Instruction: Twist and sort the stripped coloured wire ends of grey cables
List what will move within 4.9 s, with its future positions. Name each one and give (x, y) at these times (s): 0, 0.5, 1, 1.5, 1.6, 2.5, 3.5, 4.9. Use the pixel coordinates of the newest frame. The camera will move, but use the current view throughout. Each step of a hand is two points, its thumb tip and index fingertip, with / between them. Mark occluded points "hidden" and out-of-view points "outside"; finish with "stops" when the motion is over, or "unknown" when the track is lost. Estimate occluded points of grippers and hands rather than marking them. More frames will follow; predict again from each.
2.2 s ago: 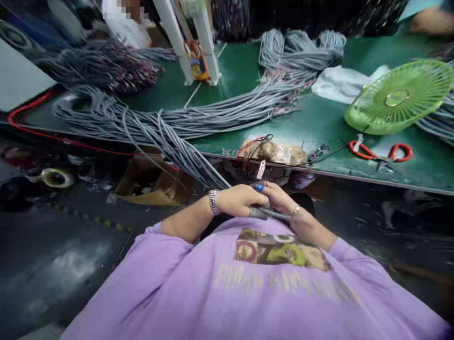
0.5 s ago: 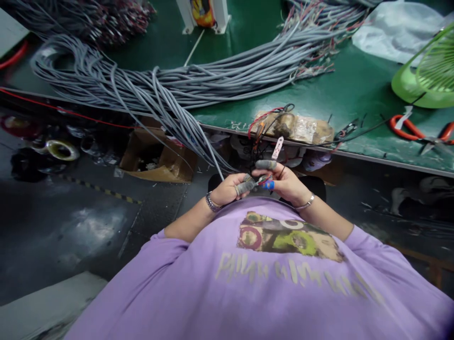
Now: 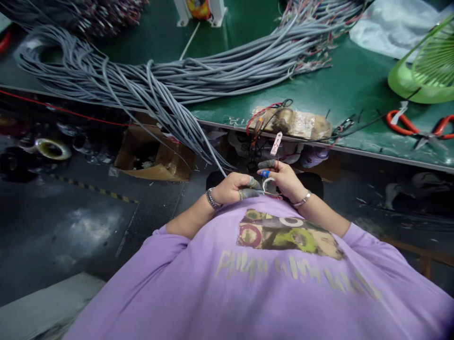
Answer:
grey cable with coloured wire ends: (253, 191) (253, 186) (252, 168) (259, 157) (260, 157) (263, 163) (257, 183) (259, 175)
left hand: (262, 198)/(259, 195) (260, 191)/(257, 189) (258, 170)/(254, 170) (269, 156)/(262, 158) (270, 155)/(263, 158) (273, 164)/(266, 165) (263, 187)/(259, 184) (267, 177)/(262, 176)
right hand: (258, 173)/(263, 168) (257, 184)/(268, 187) (284, 144)/(286, 159) (289, 129)/(281, 149) (292, 126)/(278, 149) (294, 128)/(276, 149) (265, 174)/(272, 176) (289, 131)/(281, 153)

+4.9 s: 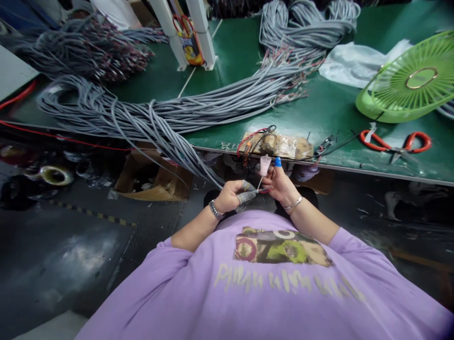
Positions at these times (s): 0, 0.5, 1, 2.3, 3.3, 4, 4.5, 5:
grey cable with coloured wire ends: hidden (219, 150) (232, 138) (243, 192) (242, 186) (242, 193) stops
left hand: (257, 196)/(254, 194) (225, 153)/(226, 145) (228, 143)/(225, 136) (250, 198)/(247, 196) (242, 189)/(242, 199) (242, 196)/(239, 205) (247, 197)/(245, 200) (253, 191)/(249, 187)
right hand: (275, 153)/(271, 172) (267, 168)/(265, 175) (260, 179)/(262, 184) (254, 188)/(254, 185) (257, 196)/(257, 188) (253, 189)/(252, 187) (251, 183)/(256, 188) (248, 206)/(256, 195)

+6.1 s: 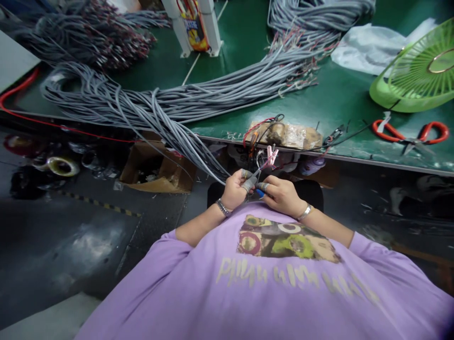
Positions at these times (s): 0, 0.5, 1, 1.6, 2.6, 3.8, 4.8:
grey cable with coloured wire ends: (252, 179) (257, 183) (257, 191) (241, 177) (240, 200) (253, 188) (260, 168)
left hand: (260, 179)/(253, 179) (256, 186)/(256, 184) (259, 196)/(259, 195) (239, 184)/(244, 184) (238, 201)/(242, 201) (255, 189)/(256, 188) (264, 170)/(262, 169)
right hand: (260, 193)/(259, 193) (304, 172)/(303, 168) (276, 184)/(274, 182) (284, 177)/(283, 172) (270, 179)/(272, 180) (298, 158)/(304, 169) (277, 138)/(274, 158)

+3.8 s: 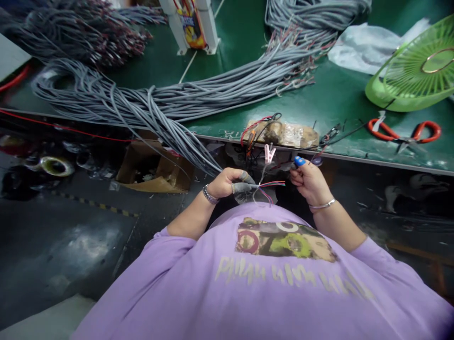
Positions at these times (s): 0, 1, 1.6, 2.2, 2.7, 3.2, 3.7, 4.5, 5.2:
grey cable with coloured wire ends: (250, 187) (257, 167) (258, 171) (248, 198) (246, 202) (250, 180) (249, 178) (251, 193) (255, 166)
left hand: (252, 188)/(253, 187) (261, 169)/(259, 168) (261, 173)/(259, 173) (250, 201)/(250, 200) (248, 206)/(247, 203) (248, 184)/(246, 177) (250, 181)/(244, 184) (251, 192)/(244, 195) (256, 167)/(251, 170)
right hand: (295, 157)/(301, 168) (274, 137)/(271, 157) (277, 138)/(269, 158) (278, 154)/(273, 169) (272, 175)/(273, 192) (265, 182)/(269, 187) (277, 168)/(275, 172) (266, 193)/(261, 194) (271, 148)/(269, 161)

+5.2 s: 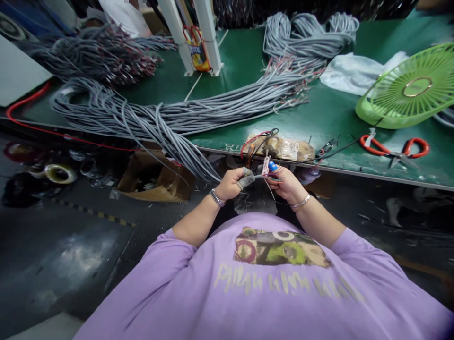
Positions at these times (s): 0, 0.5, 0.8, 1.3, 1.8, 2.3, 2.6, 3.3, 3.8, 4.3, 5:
grey cable with coloured wire ends: (254, 178) (256, 180) (256, 183) (252, 204) (233, 187) (229, 187) (233, 187) hidden hidden (226, 197) (245, 199)
left hand: (255, 179)/(251, 182) (258, 183)/(252, 185) (258, 184)/(251, 187) (249, 205)/(244, 208) (235, 188)/(233, 192) (233, 188)/(230, 190) (237, 190)/(236, 190) (219, 151)/(220, 146) (228, 193)/(235, 186) (228, 198)/(230, 197) (244, 203)/(242, 202)
right hand: (269, 161)/(268, 173) (276, 149)/(266, 167) (277, 150)/(267, 167) (280, 161)/(269, 178) (274, 166)/(270, 180) (265, 177)/(267, 182) (266, 178)/(269, 181) (271, 179)/(276, 183) (268, 182)/(273, 185) (272, 182)/(277, 185) (269, 186)/(272, 188)

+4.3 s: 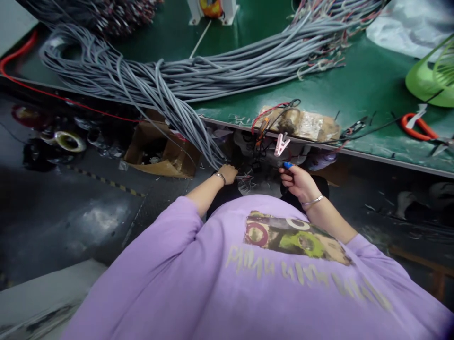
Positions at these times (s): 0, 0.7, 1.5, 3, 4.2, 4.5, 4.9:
grey cable with coloured wire ends: (231, 177) (251, 179) (253, 189) (255, 188) hidden hidden hidden
grey cable with coloured wire ends: hidden hidden hidden hidden (247, 106) (270, 174) (252, 179)
left hand: (233, 178)/(235, 176) (250, 184)/(248, 182) (253, 189)/(246, 192) (257, 190)/(254, 188) (243, 111)/(243, 112) (275, 181)/(270, 177) (249, 182)/(246, 183)
right hand: (282, 163)/(287, 167) (279, 167)/(282, 170) (284, 160)/(276, 169) (294, 131)/(283, 153) (275, 165)/(276, 170) (273, 168)/(275, 172) (282, 175)/(275, 167)

